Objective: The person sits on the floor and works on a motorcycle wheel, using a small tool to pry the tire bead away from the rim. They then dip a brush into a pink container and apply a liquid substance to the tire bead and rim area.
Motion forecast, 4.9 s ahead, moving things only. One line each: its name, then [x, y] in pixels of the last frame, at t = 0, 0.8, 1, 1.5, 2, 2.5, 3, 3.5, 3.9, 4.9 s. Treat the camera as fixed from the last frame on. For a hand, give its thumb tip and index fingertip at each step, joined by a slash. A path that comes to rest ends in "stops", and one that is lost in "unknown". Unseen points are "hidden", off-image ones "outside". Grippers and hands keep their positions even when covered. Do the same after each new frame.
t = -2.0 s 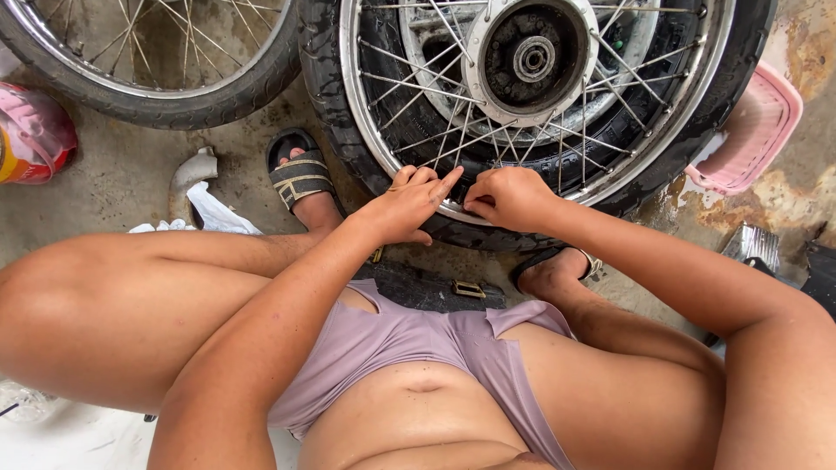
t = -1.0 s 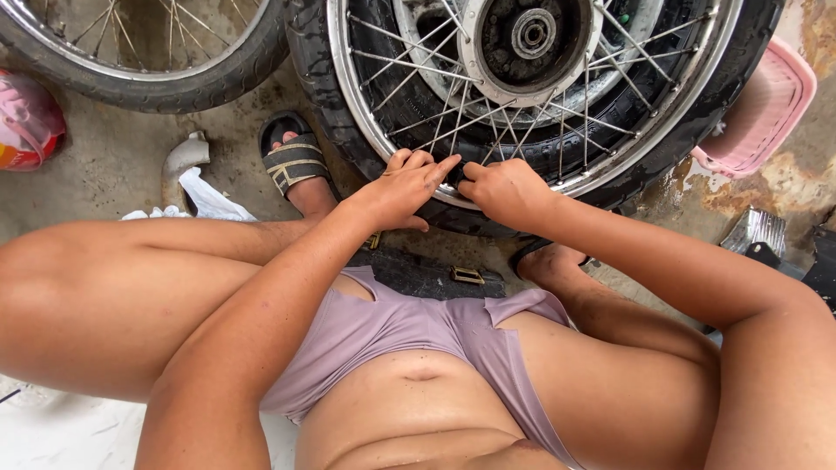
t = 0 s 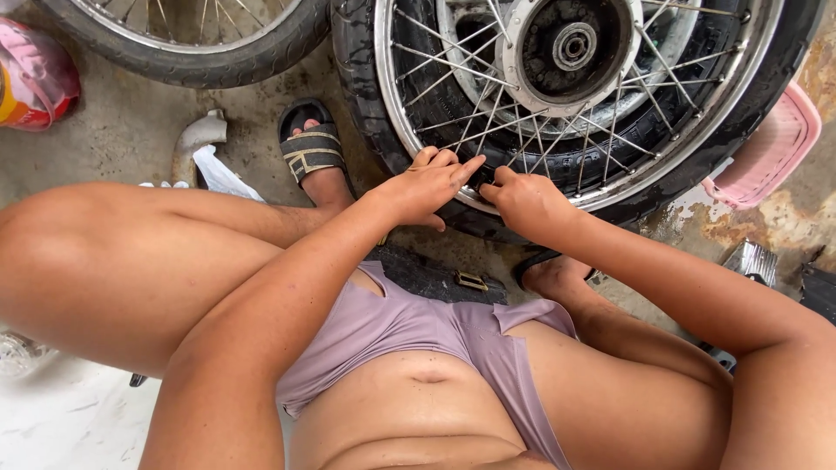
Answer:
small reddish-brown stick tool: [481, 195] hidden hidden hidden [482, 192] [527, 191] [520, 190] [501, 193] hidden hidden
left hand: [438, 229]/[482, 154] [440, 230]/[485, 150] [439, 229]/[484, 151] [439, 227]/[484, 148] [439, 227]/[483, 148] [449, 228]/[491, 175] [458, 224]/[482, 183] [454, 226]/[488, 174] [449, 229]/[486, 168] [446, 228]/[485, 157]
right hand: [500, 198]/[493, 192] [496, 199]/[490, 196] [492, 199]/[489, 198] [492, 194]/[494, 196] [492, 196]/[491, 202] [537, 195]/[534, 195] [538, 198]/[526, 195] [512, 196]/[508, 198] [514, 204]/[514, 205] [508, 193]/[503, 197]

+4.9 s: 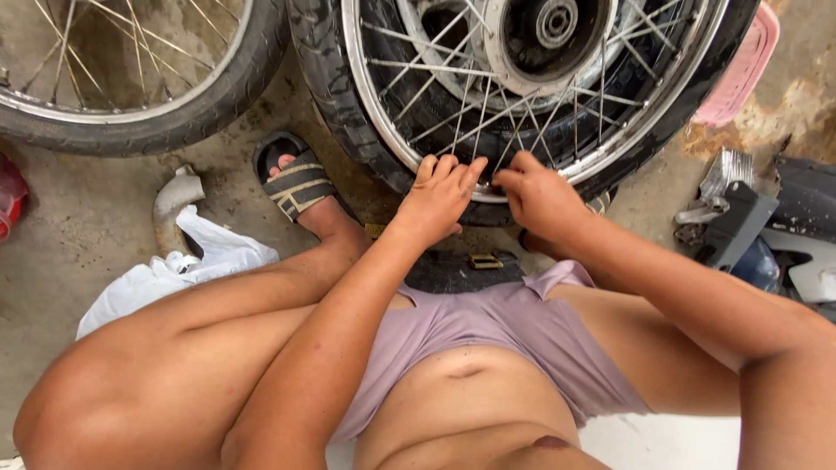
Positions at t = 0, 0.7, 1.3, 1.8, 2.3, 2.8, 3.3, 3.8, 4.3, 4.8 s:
small reddish-brown stick tool: hidden hidden [487, 195] [504, 183] [523, 170] [497, 173] [505, 181] [497, 182] [494, 177] [490, 176]
left hand: [455, 228]/[481, 152] [453, 230]/[479, 153] [451, 230]/[480, 151] [454, 232]/[486, 161] [460, 226]/[474, 181] [462, 224]/[477, 165] [459, 226]/[478, 164] [461, 223]/[483, 155] [457, 226]/[485, 146] [457, 226]/[483, 143]
right hand: [512, 184]/[508, 188] [508, 190]/[506, 193] [506, 191]/[500, 192] [514, 185]/[510, 189] [539, 175]/[523, 167] [510, 184]/[499, 180] [507, 188]/[495, 175] [497, 178]/[495, 177] [501, 179]/[497, 178] [502, 173]/[499, 172]

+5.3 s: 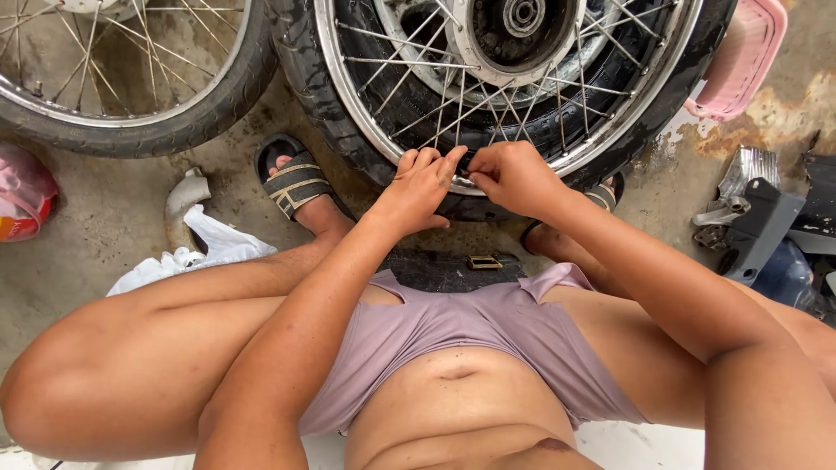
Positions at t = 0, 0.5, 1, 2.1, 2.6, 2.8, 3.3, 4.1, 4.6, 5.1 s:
small reddish-brown stick tool: [468, 174] [459, 180] [474, 179] hidden hidden hidden hidden [377, 140] hidden hidden
left hand: [444, 227]/[462, 145] [437, 217]/[457, 123] [434, 198]/[418, 86] [357, 104]/[305, 53] [343, 99]/[303, 53] [342, 98]/[302, 51] [343, 99]/[299, 49] [351, 108]/[318, 59] [342, 80]/[296, 35] [304, 47]/[256, 26]
right hand: [477, 177]/[477, 178] [464, 177]/[458, 174] [485, 182]/[477, 182] [444, 176]/[430, 171] [411, 159]/[400, 152] [384, 130]/[372, 116] [396, 150]/[375, 145] [388, 139]/[376, 139] [461, 194]/[441, 191] [447, 203]/[430, 203]

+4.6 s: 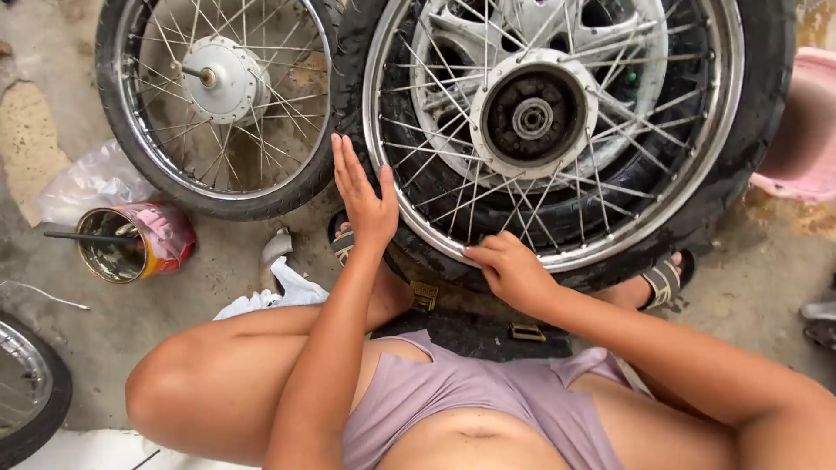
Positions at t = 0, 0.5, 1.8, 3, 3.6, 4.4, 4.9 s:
small reddish-brown stick tool: hidden hidden [393, 210] [399, 217] [404, 230] [394, 208] [390, 211]
left hand: [382, 162]/[345, 134] [349, 144]/[317, 131] [347, 143]/[311, 131] [350, 144]/[315, 130] [336, 141]/[303, 126] stops
right hand: [483, 257]/[466, 254] [472, 263]/[456, 263] [393, 212]/[388, 202] [400, 216]/[388, 201] [398, 230]/[390, 204] [404, 215]/[395, 200] [397, 219]/[394, 198]

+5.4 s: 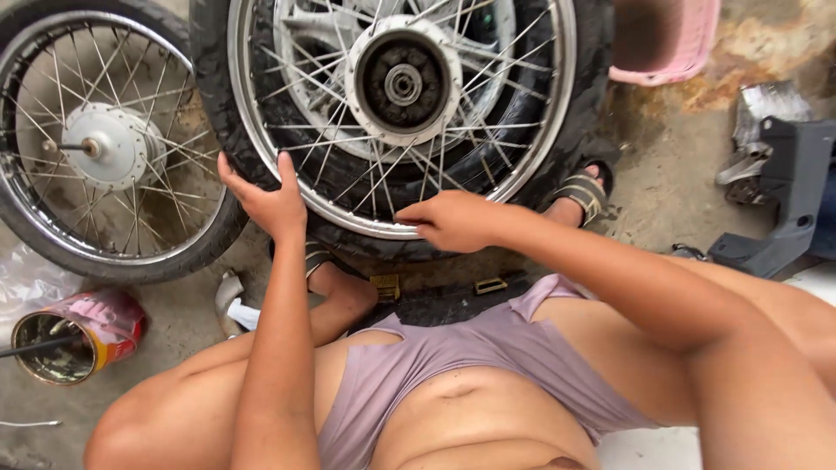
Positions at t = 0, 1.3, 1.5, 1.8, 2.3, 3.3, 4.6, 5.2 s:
small reddish-brown stick tool: [406, 221] outside outside outside [215, 96] hidden [254, 138] [363, 82]
left hand: [283, 150]/[219, 152] [262, 180]/[204, 181] [263, 173]/[199, 169] [269, 175]/[202, 157] [262, 163]/[188, 156] [249, 151]/[179, 142] [352, 206]/[275, 159] [297, 176]/[215, 155]
right hand: [422, 227]/[402, 217] outside outside outside [226, 122]/[248, 121] [633, 14]/[628, 17] [250, 164]/[260, 171] outside

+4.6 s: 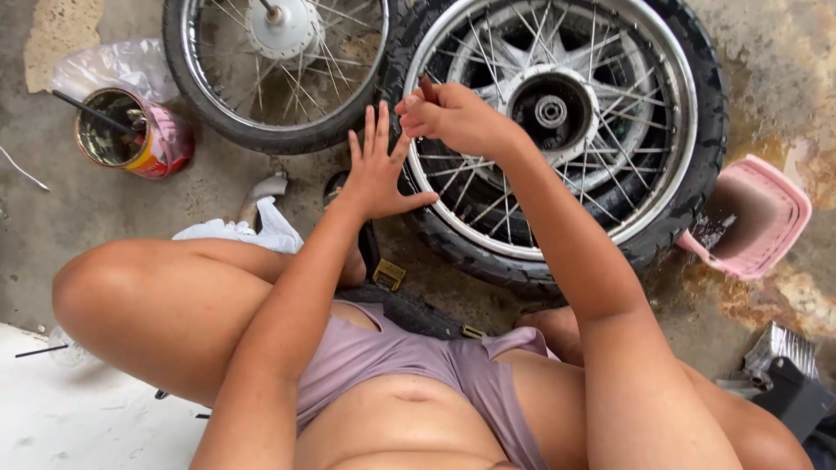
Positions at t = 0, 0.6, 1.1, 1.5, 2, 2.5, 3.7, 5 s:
small reddish-brown stick tool: [428, 89] [535, 109] [623, 125] [692, 138] [519, 221] [737, 206] hidden [745, 196]
left hand: [431, 195]/[406, 119] [401, 145]/[365, 84] [405, 167]/[395, 100] [454, 234]/[454, 227] [498, 294]/[508, 267] [544, 319]/[587, 296] [578, 321]/[627, 276] [620, 296]/[672, 257]
right hand: [414, 103]/[406, 116] [717, 140]/[703, 152] [747, 213]/[740, 218] [662, 170]/[673, 198] [529, 242]/[528, 254] [709, 220]/[697, 225] [647, 246]/[632, 257] [730, 184]/[707, 189]

